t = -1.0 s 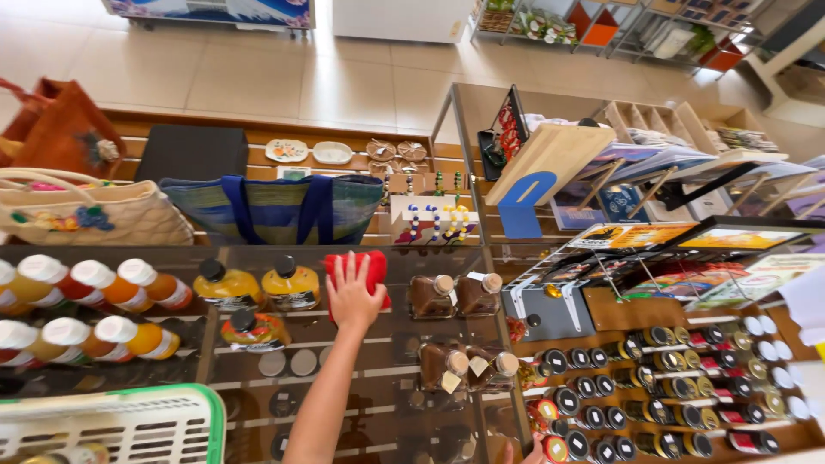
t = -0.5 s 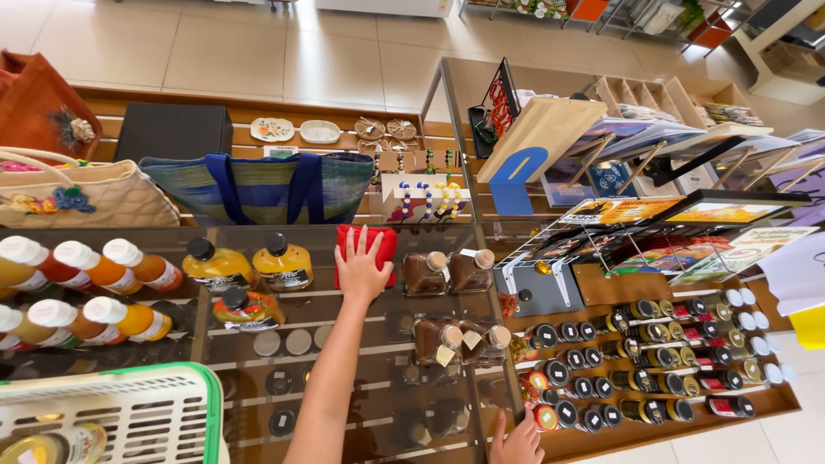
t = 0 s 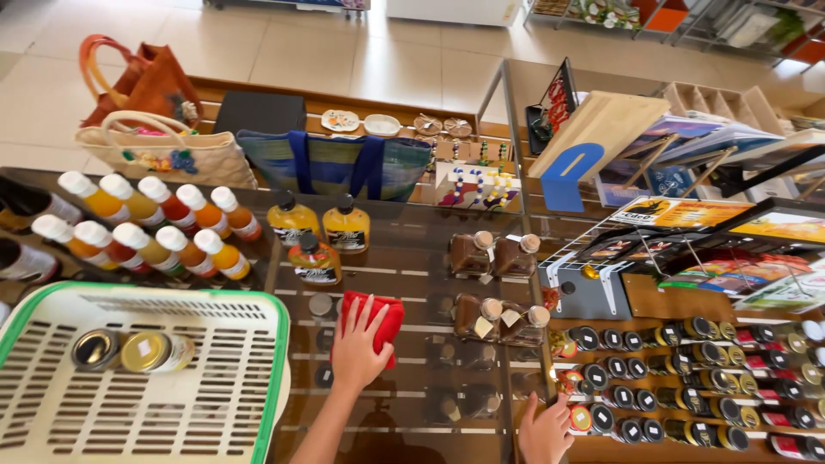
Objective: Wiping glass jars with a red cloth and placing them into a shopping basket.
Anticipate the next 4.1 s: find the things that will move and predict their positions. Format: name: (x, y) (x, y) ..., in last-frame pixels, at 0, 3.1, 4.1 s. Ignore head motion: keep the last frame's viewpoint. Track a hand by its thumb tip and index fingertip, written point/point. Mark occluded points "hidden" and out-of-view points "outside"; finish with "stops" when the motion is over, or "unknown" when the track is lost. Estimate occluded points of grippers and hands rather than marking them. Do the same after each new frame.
red cloth: (370, 327) (324, 403) (324, 403)
glass jar with gold lid: (157, 352) (174, 351) (169, 350)
left hand: (387, 342)/(383, 304) (201, 341)/(161, 345) (196, 357)/(169, 342)
right hand: (532, 395)/(565, 394) (502, 396)/(523, 379) (477, 397)/(493, 374)

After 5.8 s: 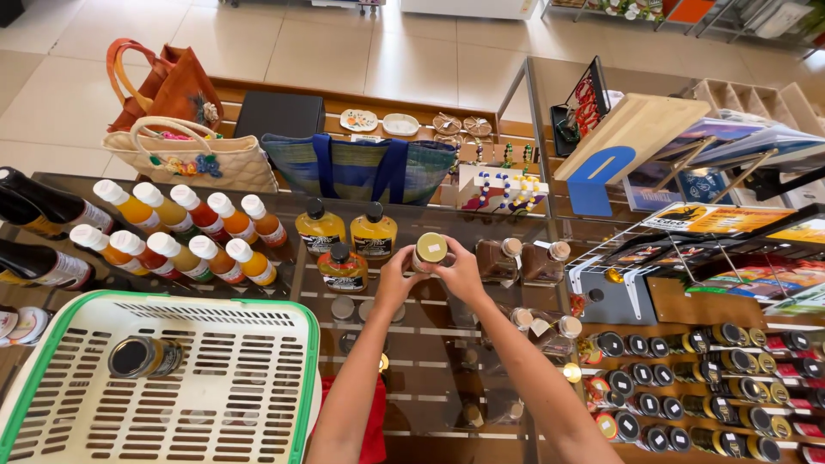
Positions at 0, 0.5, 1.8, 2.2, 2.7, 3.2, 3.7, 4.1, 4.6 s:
glass jar with black lid: (143, 358) (143, 358) (143, 358) (143, 358) (143, 358) (143, 358) (158, 355) (232, 386) (421, 385)
left hand: (428, 275)/(418, 247) (427, 273)/(413, 250) (426, 276)/(410, 247) (430, 328)/(396, 288) (338, 416)/(327, 376) (162, 382)/(73, 367) (182, 374)/(152, 355) (261, 417)/(226, 384) (456, 433)/(408, 390)
right hand: (422, 265)/(431, 238) (421, 265)/(428, 237) (424, 270)/(429, 236) (428, 278)/(455, 227) (416, 340)/(440, 295) (414, 387)/(434, 348) (439, 409)/(459, 378) (393, 438)/(418, 396) (394, 428)/(431, 375)

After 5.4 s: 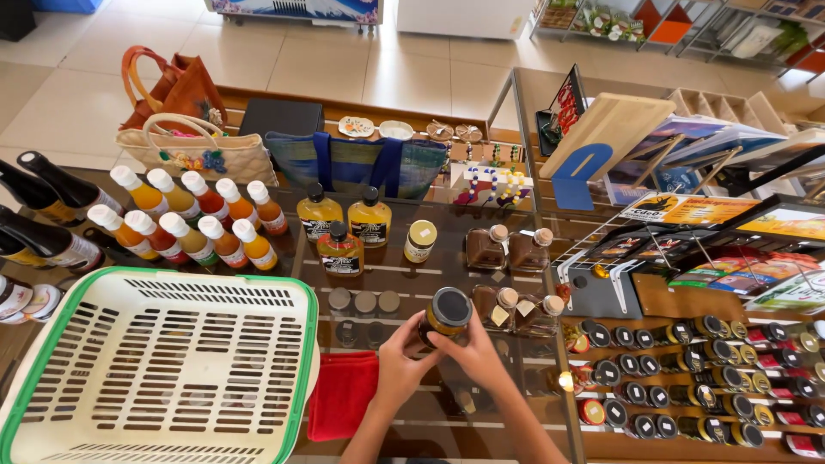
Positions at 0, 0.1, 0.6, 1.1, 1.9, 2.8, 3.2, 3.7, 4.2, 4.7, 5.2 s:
glass jar with black lid: (446, 316) (446, 314) (457, 263) (452, 244) (444, 234) (441, 257) (434, 265) (425, 272) stops
left hand: (442, 349)/(429, 313) (440, 343)/(425, 308) (428, 288)/(412, 254) (420, 257)/(397, 226) (414, 253)/(397, 228) (420, 253)/(405, 227) (413, 266)/(397, 228) (421, 293)/(406, 262) (418, 291)/(406, 265) (418, 293)/(406, 267) (411, 336)/(386, 300)
right hand: (432, 338)/(444, 301) (435, 336)/(448, 292) (447, 279)/(461, 250) (441, 257)/(454, 229) (434, 249)/(444, 220) (432, 272)/(443, 242) (424, 279)/(435, 249) (416, 287)/(427, 257) (415, 288)/(427, 255) (415, 288)/(427, 256) (427, 309)/(454, 274)

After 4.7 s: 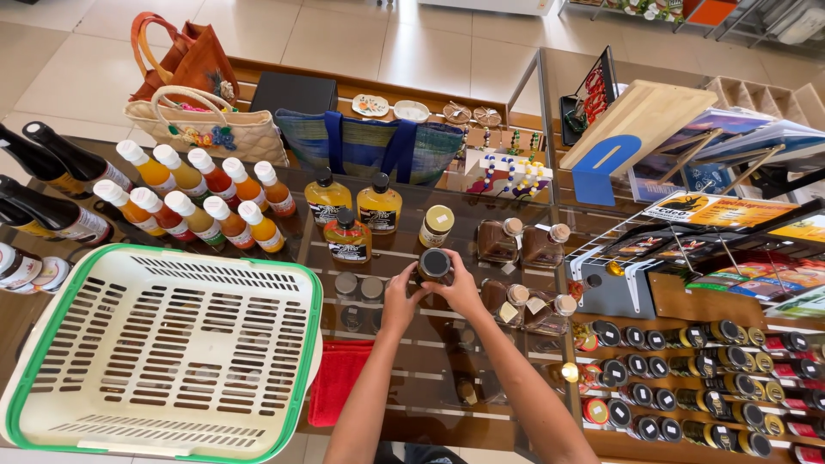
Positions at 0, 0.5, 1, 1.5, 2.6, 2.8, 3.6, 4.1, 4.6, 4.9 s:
red cloth: (339, 382) (339, 382) (339, 382) (343, 388) (357, 398) (363, 408) (367, 428) (421, 392) (421, 368) (415, 346)
square corked jar of brown powder: (504, 303) (504, 303) (504, 303) (496, 306) (486, 328) (486, 329) (486, 327) (485, 368) (462, 374) (438, 400)
left hand: (425, 289)/(415, 261) (416, 335)/(392, 297) (379, 403)/(351, 369) (371, 395)/(344, 366) (364, 408)/(348, 393) (362, 401)/(340, 395) (419, 427)/(409, 412) (458, 382)/(431, 341) (427, 361)/(421, 323) (386, 327)/(436, 313)
right hand: (422, 285)/(437, 252) (433, 307)/(463, 272) (499, 308)/(535, 293) (495, 290)/(517, 292) (476, 313)/(492, 298) (474, 319)/(486, 296) (479, 312)/(477, 305) (478, 355)/(466, 344) (454, 359)/(448, 342) (440, 390)/(425, 373)

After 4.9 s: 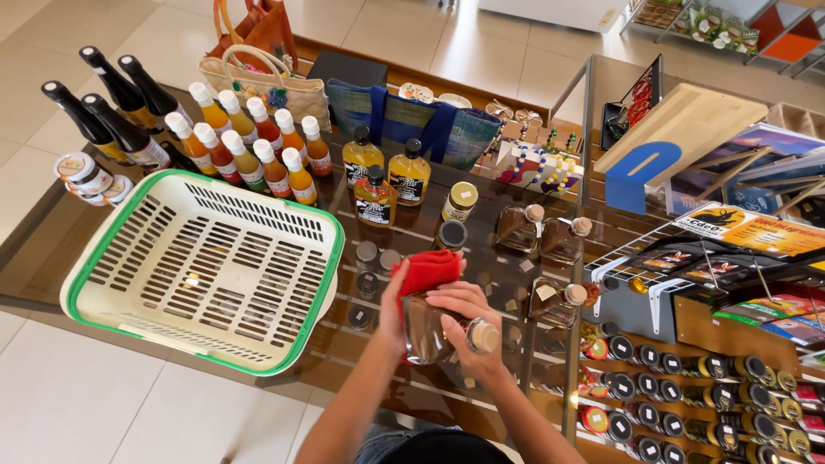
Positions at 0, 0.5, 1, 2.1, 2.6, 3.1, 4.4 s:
red cloth: (428, 277) (411, 303) (427, 316) (445, 390) (439, 373) (468, 326) (453, 403)
square corked jar of brown powder: (441, 330) (454, 329) (465, 359) (486, 336) (476, 351) (511, 332) (502, 348)
left hand: (404, 257)/(452, 255) (389, 272)/(433, 266) (425, 303)/(460, 295) (433, 325)/(470, 324) (412, 296)/(455, 283) (493, 339)/(494, 289) (432, 343)/(466, 334)
right hand: (444, 316)/(433, 298) (456, 313)/(444, 296) (463, 345)/(460, 304) (481, 343)/(465, 325) (483, 339)/(465, 318) (517, 305)/(497, 293) (552, 331)/(500, 313)

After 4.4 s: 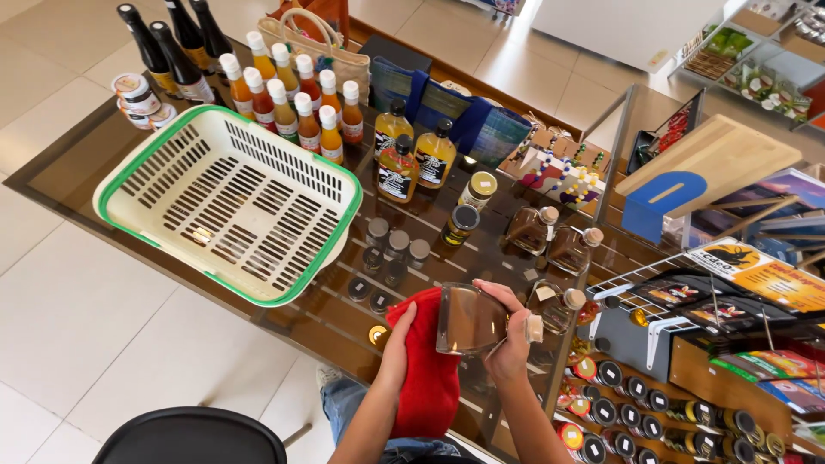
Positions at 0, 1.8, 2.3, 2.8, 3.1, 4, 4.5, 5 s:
red cloth: (423, 366) hidden hidden (356, 302) (342, 323) (342, 331) (343, 334) (343, 327)
square corked jar of brown powder: (480, 321) (245, 154) (246, 157) (224, 157) stops
right hand: (529, 313)/(485, 291) (232, 138)/(240, 138) (227, 144)/(243, 134) (222, 157)/(264, 130) (285, 216)/(303, 175) (544, 297)/(581, 300) (547, 295)/(565, 291) (544, 285)/(548, 284)

